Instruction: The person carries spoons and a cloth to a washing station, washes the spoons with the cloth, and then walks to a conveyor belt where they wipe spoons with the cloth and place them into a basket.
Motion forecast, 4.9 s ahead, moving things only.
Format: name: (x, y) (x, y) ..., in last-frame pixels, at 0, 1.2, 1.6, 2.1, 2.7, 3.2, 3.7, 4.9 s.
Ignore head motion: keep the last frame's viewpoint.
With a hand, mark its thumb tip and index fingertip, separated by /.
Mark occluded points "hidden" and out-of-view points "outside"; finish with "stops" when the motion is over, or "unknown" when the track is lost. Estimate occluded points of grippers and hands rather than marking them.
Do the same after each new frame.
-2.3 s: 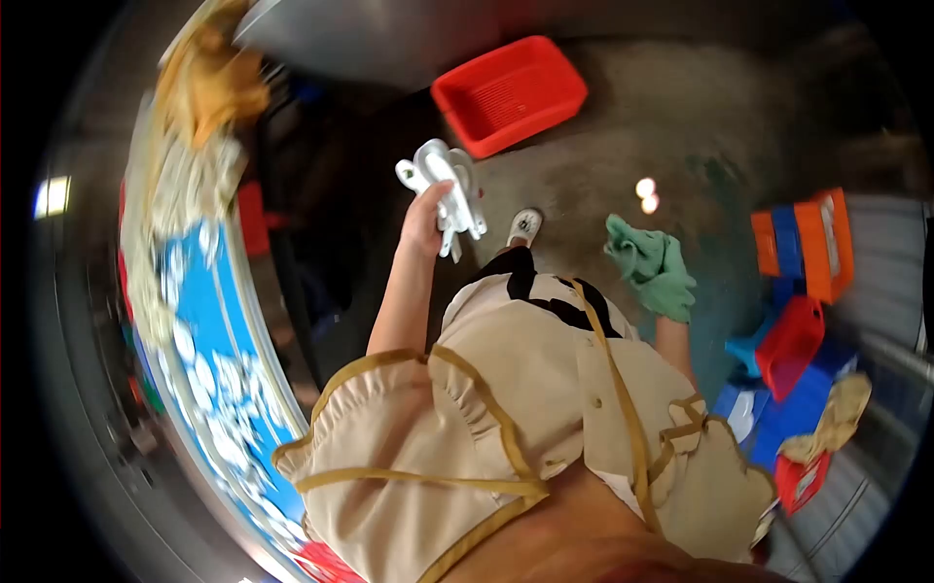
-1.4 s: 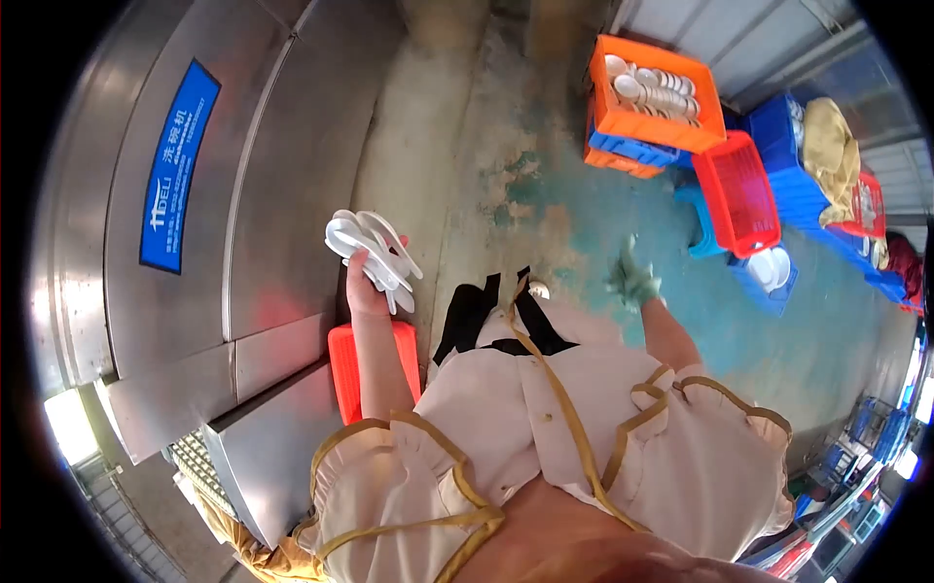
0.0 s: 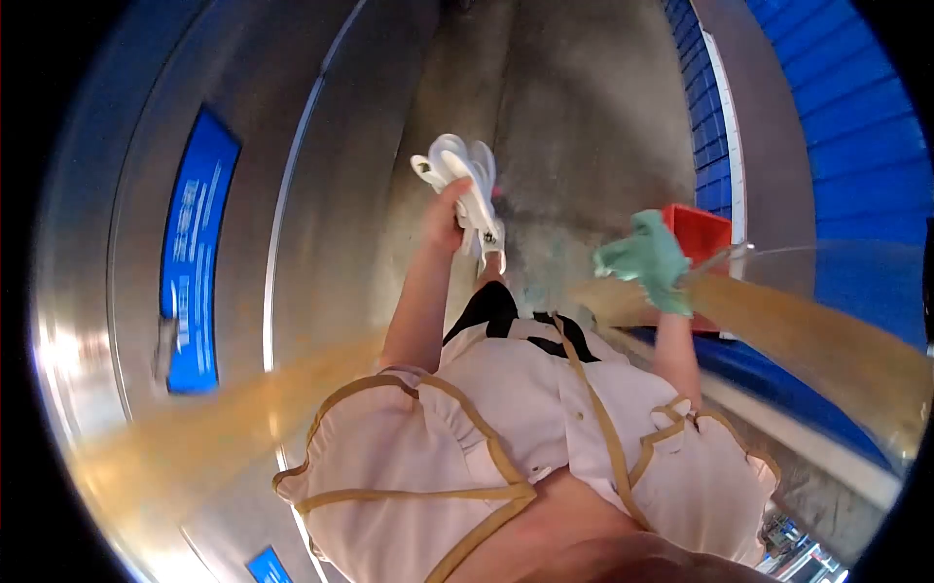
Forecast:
bunch of white spoons: (464, 187) outside outside outside outside outside outside outside
green cloth: (647, 261) outside outside outside outside outside outside outside
left hand: (465, 181)/(474, 172) outside outside outside outside outside outside outside
right hand: (652, 226)/(640, 228) outside outside outside outside outside outside outside

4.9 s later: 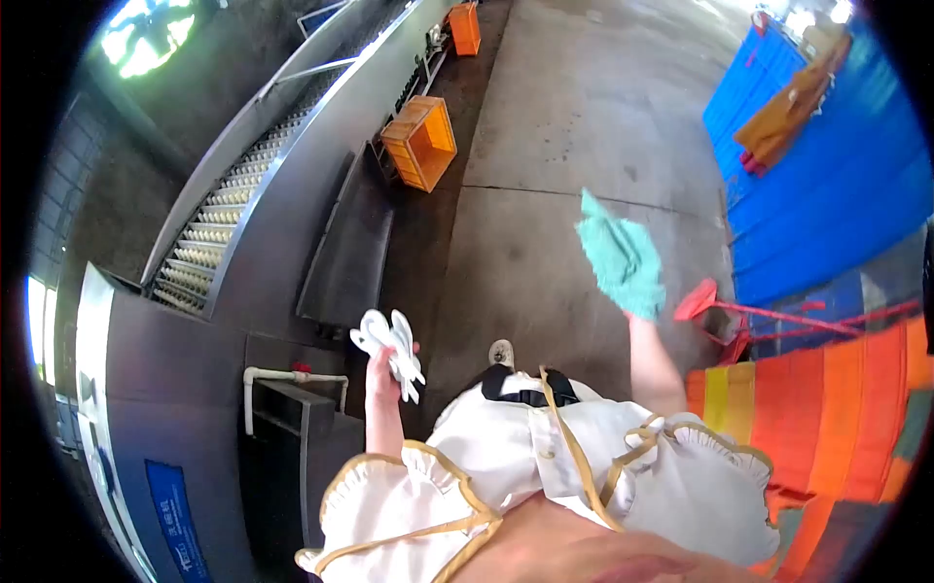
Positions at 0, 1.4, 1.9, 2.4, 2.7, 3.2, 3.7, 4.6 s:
bunch of white spoons: (391, 350) (426, 23) (417, 12) (365, 33) (376, 60) stops
green cloth: (620, 259) (536, 21) outside outside (369, 10) (388, 27) (363, 41) (356, 37)
left hand: (389, 347)/(395, 331) (428, 19)/(428, 24) (418, 9)/(418, 13) (367, 29)/(367, 33) (377, 57)/(378, 60) stops
right hand: (618, 304)/(624, 290) (541, 41)/(546, 43) (507, 11)/(510, 12) outside (381, 26)/(377, 27) (395, 34)/(396, 31) (381, 50)/(372, 52) (370, 48)/(370, 51)

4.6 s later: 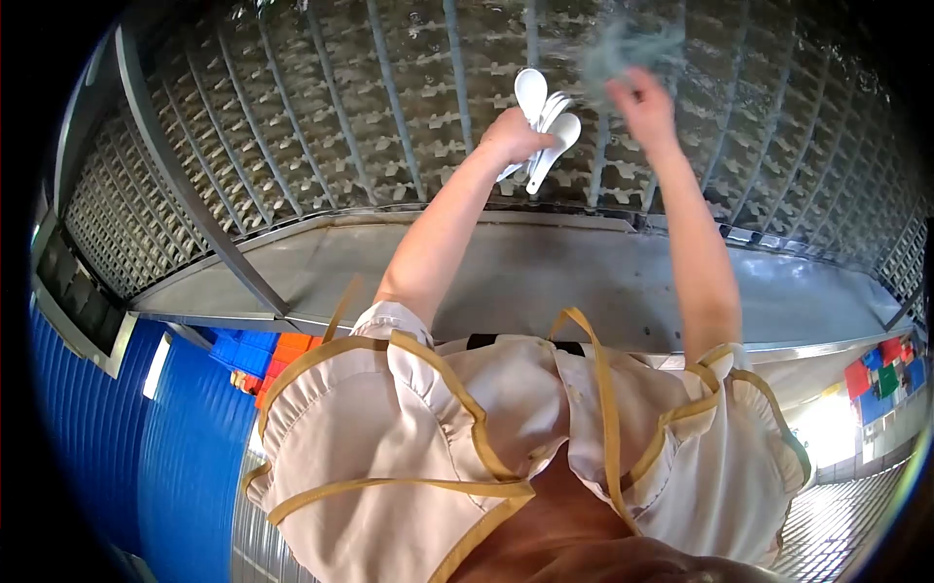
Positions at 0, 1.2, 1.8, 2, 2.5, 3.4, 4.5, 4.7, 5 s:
bunch of white spoons: (541, 128) (510, 71) (530, 58) (539, 54) (552, 90) (569, 102) (599, 131) (587, 124) (573, 93)
green cloth: (628, 55) (753, 95) (579, 117) (578, 120) (678, 133) (678, 133) (630, 83) (672, 115) (722, 135)
left hand: (551, 142)/(543, 126) (521, 63)/(519, 54) (543, 51)/(539, 47) (560, 58)/(546, 45) (568, 98)/(569, 78) (579, 105)/(578, 91) (615, 145)/(609, 122) (603, 134)/(600, 119) (591, 101)/(583, 87)
right hand: (614, 86)/(617, 74) (704, 109)/(720, 104) (576, 118)/(587, 94) (577, 129)/(584, 114) (674, 89)/(681, 76) (611, 79)/(603, 76) (602, 99)/(612, 75) (669, 92)/(677, 90) (670, 99)/(679, 92)

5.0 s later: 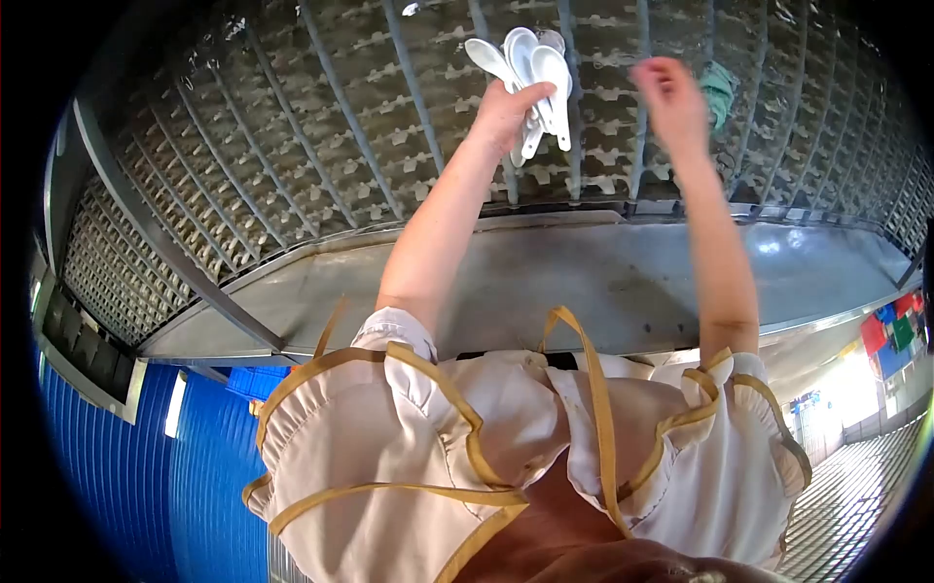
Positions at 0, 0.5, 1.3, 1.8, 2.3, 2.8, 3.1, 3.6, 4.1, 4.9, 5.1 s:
bunch of white spoons: (530, 85) (517, 78) (521, 86) (518, 85) (530, 79) (553, 85) (528, 82) (476, 59) (523, 86) (536, 74) (522, 68)
few white spoons: hidden (604, 77) (743, 51) (565, 66) (596, 61) (608, 69) (622, 78) (563, 107) (588, 96) (740, 48) (554, 78)
left hand: (549, 90)/(541, 77) (542, 92)/(538, 78) (540, 106)/(539, 90) (543, 98)/(541, 87) (550, 100)/(544, 87) (581, 102)/(577, 88) (556, 93)/(559, 87) (492, 51)/(497, 47) (544, 106)/(538, 88) (556, 101)/(537, 78) (553, 108)/(531, 82)
right hand: (635, 74)/(645, 65) (600, 58)/(602, 59) (741, 42)/(748, 46) (574, 74)/(587, 69) (602, 65)/(614, 51) (595, 66)/(571, 66) (622, 55)/(601, 47) (541, 109)/(540, 92) (589, 62)/(576, 80) (715, 54)/(741, 51) (557, 85)/(564, 54)

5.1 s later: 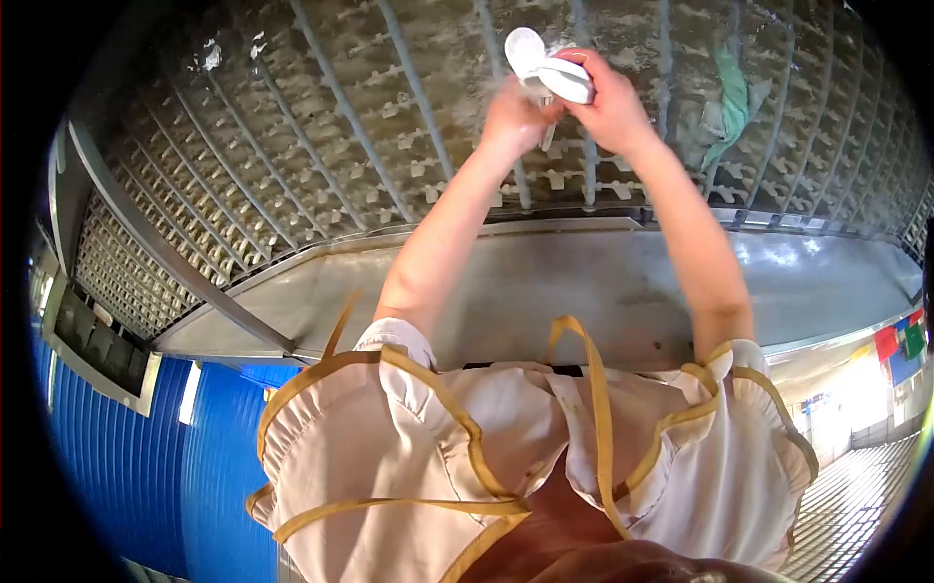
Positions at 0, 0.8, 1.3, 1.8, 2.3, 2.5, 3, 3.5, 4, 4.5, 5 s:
bunch of white spoons: (531, 67) (548, 93) (549, 91) (538, 85) (522, 82) (527, 86) (533, 83) (559, 95) (546, 87) (555, 81) (551, 80)
green cloth: (725, 108) (725, 108) (725, 108) (725, 108) (725, 108) (725, 108) (725, 108) (725, 108) (725, 108) (636, 95) (588, 73)
few white spoons: (563, 79) (696, 64) (678, 58) (618, 77) (601, 75) (604, 77) (599, 78) hidden hidden hidden hidden
left hand: (564, 110)/(542, 81) (568, 116)/(565, 101) (561, 107)/(561, 102) (566, 110)/(552, 90) (540, 89)/(538, 90) (547, 91)/(544, 94) (561, 102)/(542, 84) (575, 123)/(577, 100) (564, 99)/(568, 89) (575, 88)/(573, 85) (578, 96)/(578, 93)
right hand: (567, 86)/(574, 52) (704, 56)/(682, 20) (673, 65)/(697, 55) (610, 66)/(611, 45) (609, 58)/(592, 46) (596, 62)/(592, 52) (590, 68)/(596, 52) (582, 61)/(552, 55) (640, 57)/(644, 39) (658, 88)/(653, 74) (591, 52)/(599, 33)

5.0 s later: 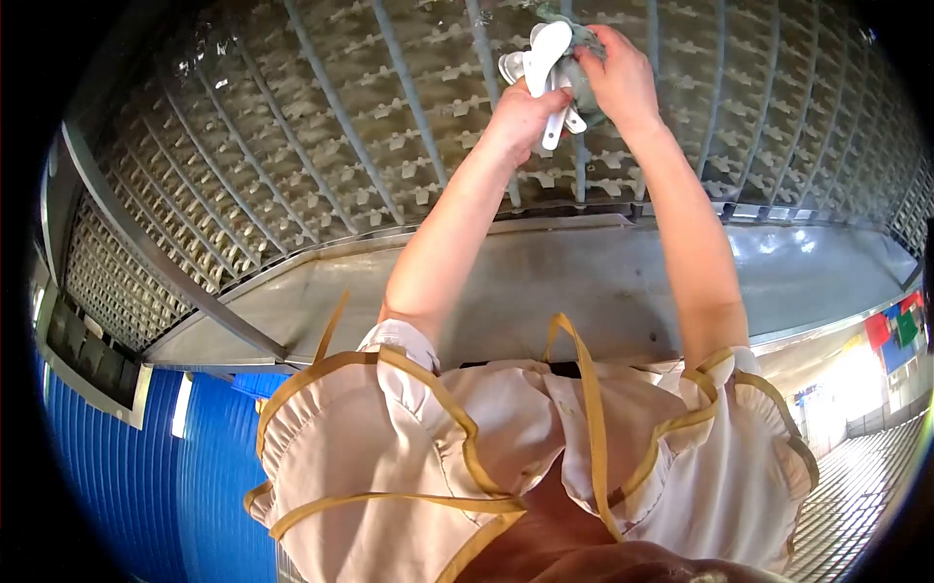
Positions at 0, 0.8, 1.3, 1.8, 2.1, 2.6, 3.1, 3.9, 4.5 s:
bunch of white spoons: (543, 79) (542, 91) (535, 96) (547, 131) (536, 120) (527, 97) (530, 102) (534, 91) (532, 92)
green cloth: (582, 70) (537, 31) (698, 71) (700, 89) stops
left hand: (570, 94)/(569, 91) (569, 96)/(567, 89) (546, 121)/(558, 103) (555, 152)/(573, 128) (545, 144)/(555, 127) (545, 122)/(548, 109) (542, 137)/(544, 116) (556, 118)/(551, 88) (549, 109)/(550, 92)
right hand: (582, 51)/(589, 32) (535, 11)/(550, 2) (680, 51)/(708, 41) (562, 76)/(552, 71) (560, 84)/(569, 82) (577, 60)/(572, 57) (544, 21)/(548, 11) (565, 49)/(576, 47) (642, 54)/(652, 51)

